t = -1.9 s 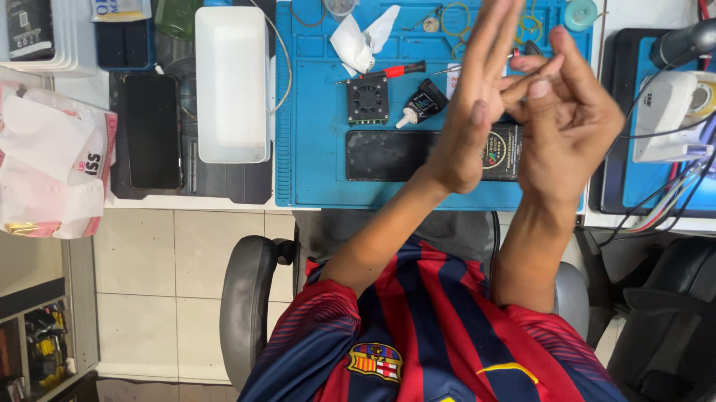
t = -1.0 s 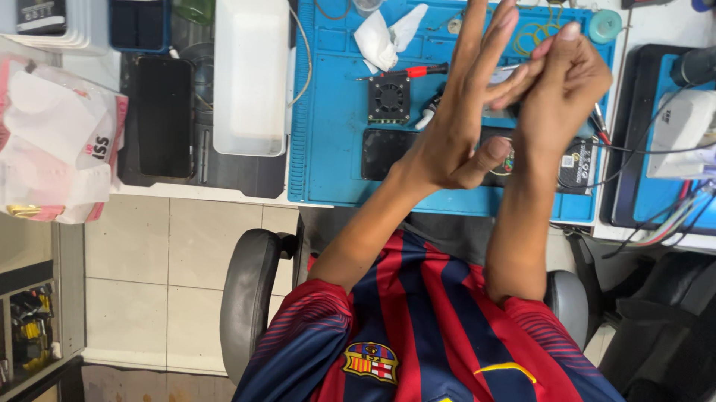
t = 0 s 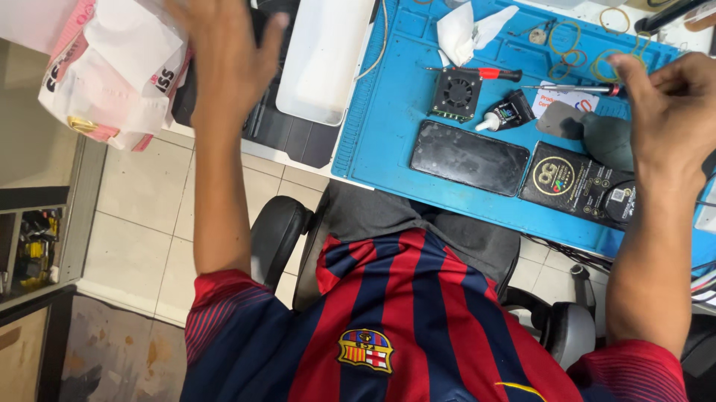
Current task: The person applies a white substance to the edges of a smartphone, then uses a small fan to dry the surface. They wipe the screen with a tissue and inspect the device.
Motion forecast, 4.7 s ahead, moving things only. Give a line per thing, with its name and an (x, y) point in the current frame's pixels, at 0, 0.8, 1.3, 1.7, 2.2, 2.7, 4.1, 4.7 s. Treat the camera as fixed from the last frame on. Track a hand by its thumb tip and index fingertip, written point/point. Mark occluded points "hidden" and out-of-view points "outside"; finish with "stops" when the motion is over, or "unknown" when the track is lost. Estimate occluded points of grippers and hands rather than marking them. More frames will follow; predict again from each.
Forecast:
white tissue sheet: (129, 39) (43, 14) (585, 102) (546, 100) (540, 95) (605, 66) (673, 74) (666, 75)
left hand: (275, 21)/outside outside unknown
right hand: (635, 80)/(648, 85) (550, 126)/(614, 18) (607, 148)/(640, 64) (638, 124)/(672, 58) (663, 107)/(673, 88) (687, 113)/(699, 91) (670, 79)/(693, 65) (663, 82)/(699, 49)

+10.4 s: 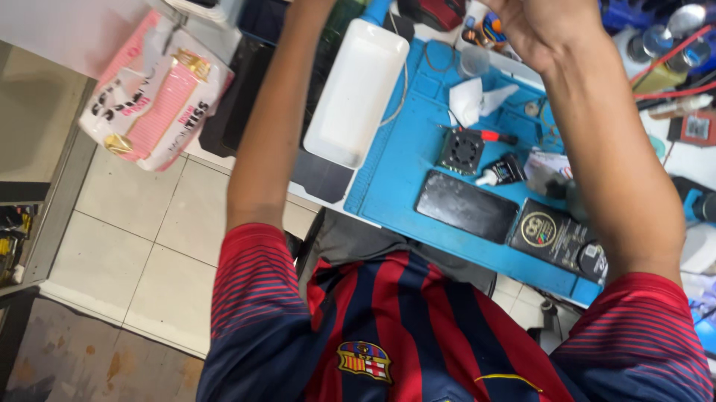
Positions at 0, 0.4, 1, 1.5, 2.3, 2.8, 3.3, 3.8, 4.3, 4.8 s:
white tissue sheet: hidden (588, 114) (648, 237) (665, 259) (515, 257) (593, 204) (567, 218) (553, 219) (512, 258) (641, 182)
black smartphone: (467, 207) (467, 207) (480, 217) (494, 235) (572, 183) (565, 195) (568, 196) (567, 194) (571, 193) (565, 199)

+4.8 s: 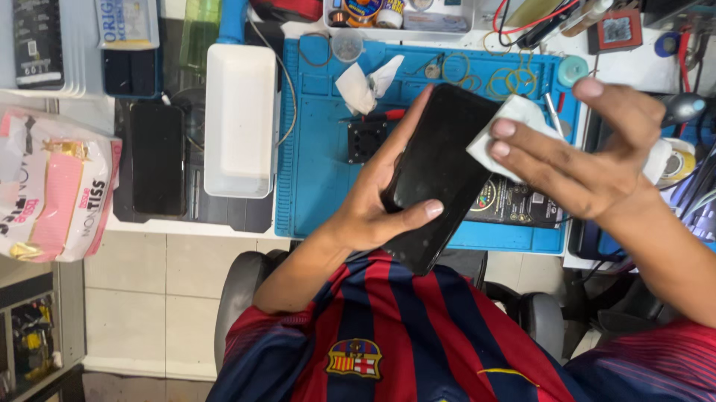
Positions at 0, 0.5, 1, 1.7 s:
white tissue sheet: (512, 134) (438, 246) (484, 187) (450, 250)
black smartphone: (442, 176) (446, 172) (442, 187) (427, 184)
left hand: (438, 209)/(422, 104) (438, 213)/(417, 105) (435, 219)/(410, 112) (425, 214)/(388, 114)
right hand: (500, 163)/(497, 146) (494, 239)/(464, 234) (481, 199)/(457, 208) (459, 270)/(447, 250)

